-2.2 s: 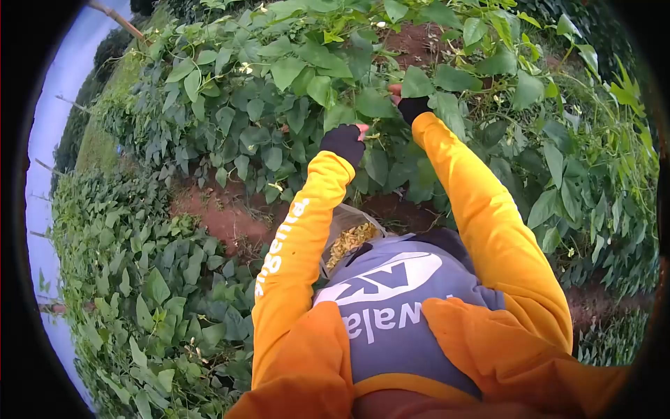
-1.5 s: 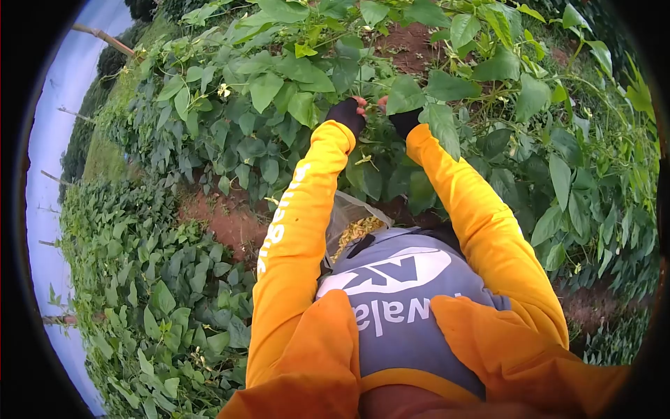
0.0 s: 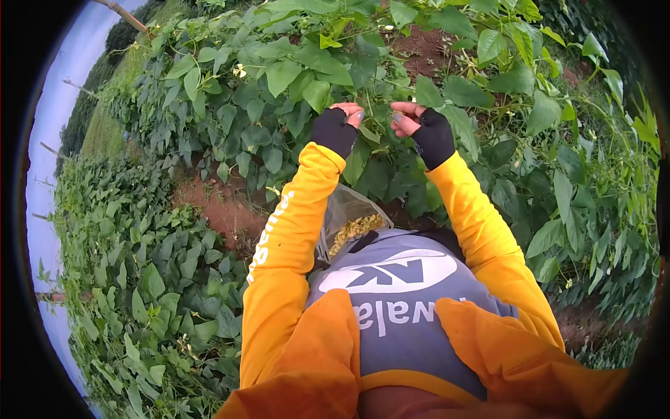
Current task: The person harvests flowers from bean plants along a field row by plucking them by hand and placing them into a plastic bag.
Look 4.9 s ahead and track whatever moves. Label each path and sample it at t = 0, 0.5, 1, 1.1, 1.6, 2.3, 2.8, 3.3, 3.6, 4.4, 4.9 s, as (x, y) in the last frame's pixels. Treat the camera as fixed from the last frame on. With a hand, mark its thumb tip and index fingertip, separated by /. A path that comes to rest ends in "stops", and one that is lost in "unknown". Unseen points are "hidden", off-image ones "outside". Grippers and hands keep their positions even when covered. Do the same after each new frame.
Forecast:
yellow bean flower: (273, 191) (273, 191) (273, 191) (273, 191) (273, 191) (280, 171) (266, 166) hidden hidden hidden hidden
left hand: (360, 117)/(359, 113) (345, 227)/(337, 227) (298, 216)/(292, 211) (290, 209)/(285, 202) (273, 202)/(262, 187) (279, 178)/(281, 168) (277, 170)/(279, 165) (274, 167)/(273, 164) (271, 173)/(274, 169) (195, 203)/(195, 196) (199, 192)/(200, 186)
right hand: (398, 119)/(394, 109) (360, 222)/(353, 213) (345, 222)/(336, 221) (342, 216)/(331, 217) (294, 191)/(294, 187) (282, 172)/(284, 167) (259, 169)/(257, 166) (231, 194)/(232, 191) (260, 127)/(260, 122) (263, 122)/(265, 120) (219, 157)/(215, 156)

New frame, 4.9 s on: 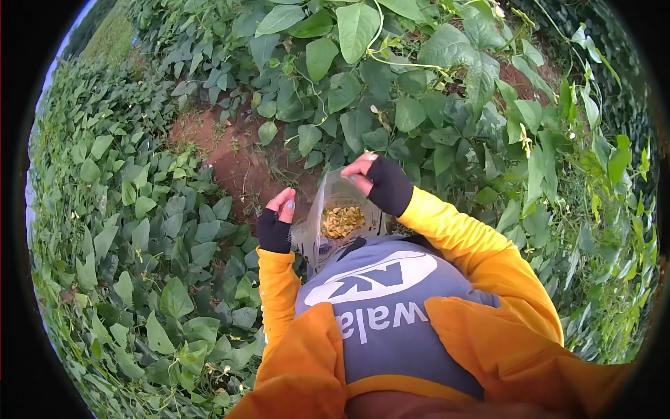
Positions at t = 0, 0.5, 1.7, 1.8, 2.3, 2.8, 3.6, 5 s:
left hand: (290, 202)/(288, 190) (261, 149)/(263, 139) (223, 125)/(227, 116) (221, 128)/(225, 120) (203, 141)/(206, 133) (193, 157)/(195, 149) (198, 161)/(201, 153) (238, 125)/(241, 118)
right hand: (360, 177)/(352, 172) (458, 99)/(464, 89) (278, 146)/(267, 134) (281, 127)/(269, 114) outside outside outside (262, 87)/(256, 78)

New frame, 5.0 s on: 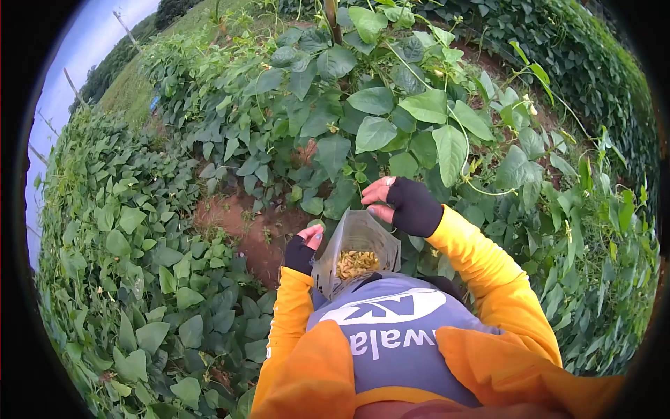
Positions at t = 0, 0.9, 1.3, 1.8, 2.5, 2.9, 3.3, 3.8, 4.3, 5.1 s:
left hand: (318, 234)/(319, 227) (338, 139)/(337, 130) (340, 134)/(343, 129) (326, 141)/(327, 141) (274, 206)/(277, 205) (288, 167)/(292, 164) (308, 82)/(313, 65) (320, 73)/(320, 62) (319, 99)/(314, 90) (313, 97)/(313, 96)
right hand: (376, 211)/(370, 201) (358, 126)/(364, 120) (363, 109)/(373, 111) (369, 125)/(376, 127) (312, 173)/(304, 162) (328, 103)/(329, 96) (342, 56)/(348, 53) (329, 73)/(337, 66) (326, 98)/(332, 93) (321, 102)/(320, 96)

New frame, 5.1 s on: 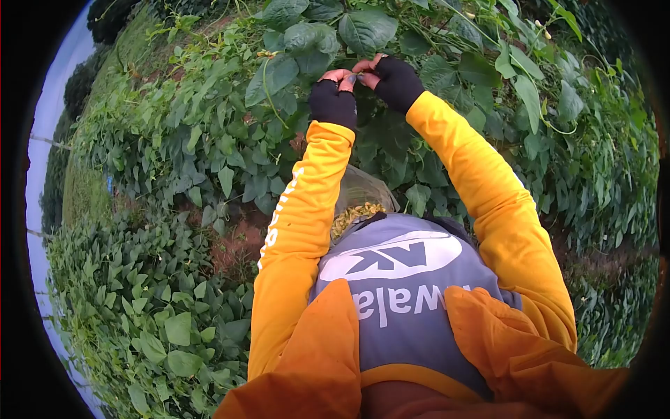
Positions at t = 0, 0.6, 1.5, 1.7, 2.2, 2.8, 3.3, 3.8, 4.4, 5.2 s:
left hand: (351, 75)/(347, 74) (338, 74)/(342, 71) (334, 215)/(337, 201) (331, 220)/(334, 206) (314, 228)/(315, 214) (304, 217)/(302, 204) (233, 84)/(231, 68) (267, 58)/(268, 50) (284, 116)/(281, 105) (229, 17)/(238, 3)
right hand: (365, 78)/(358, 71) (368, 73)/(366, 68) outside outside outside outside (298, 68)/(269, 66) (346, 200)/(338, 194) (350, 177)/(342, 171) (328, 172)/(323, 165)

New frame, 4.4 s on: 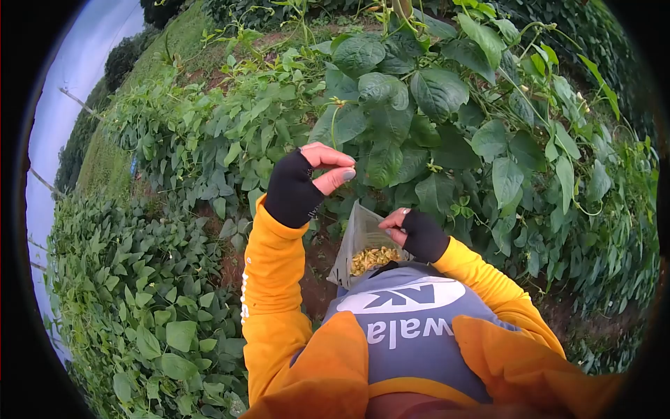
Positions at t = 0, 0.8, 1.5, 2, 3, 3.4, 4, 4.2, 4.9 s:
left hand: (348, 174)/(347, 162) (304, 49)/(314, 36) (378, 5)/(384, 4) (369, 19)/(373, 18) (395, 19)/(397, 18) (397, 21)/(398, 18) (394, 22)/(398, 20) (389, 21)/(391, 20) (298, 124)/(307, 136)
right hand: (391, 236)/(385, 229) (370, 227)/(366, 219) (390, 248)/(391, 239) (384, 241)/(385, 233) (439, 12)/(436, 4) (416, 5)/(412, 8) (413, 6)/(408, 11) (421, 2)/(418, 7) (404, 166)/(401, 156)

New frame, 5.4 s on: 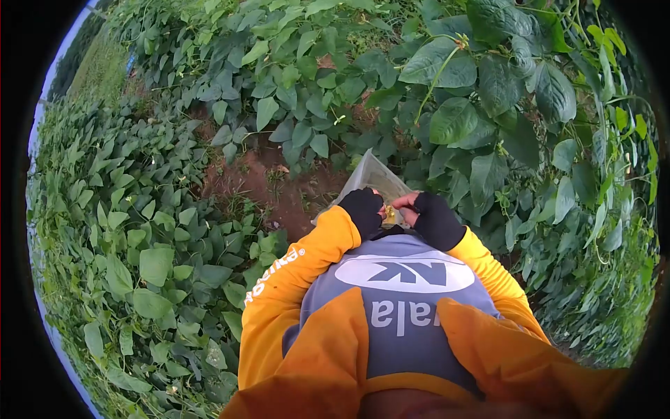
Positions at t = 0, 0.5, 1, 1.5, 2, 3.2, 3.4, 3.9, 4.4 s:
left hand: (382, 214)/(381, 206) (334, 193)/(337, 186) (228, 153)/(229, 148) (183, 159)/(185, 156) (177, 171)/(180, 168) (163, 166)/(164, 164) (166, 157)/(167, 155) (171, 154)/(174, 153) (173, 136)/(176, 136)
right hand: (408, 213)/(399, 203) (391, 173)/(389, 164) (321, 141)/(321, 132) (356, 27)/(381, 21) (364, 22)/(376, 22) (216, 116)/(212, 109) (232, 92)/(231, 85) (265, 33)/(266, 33) (281, 26)/(283, 27)

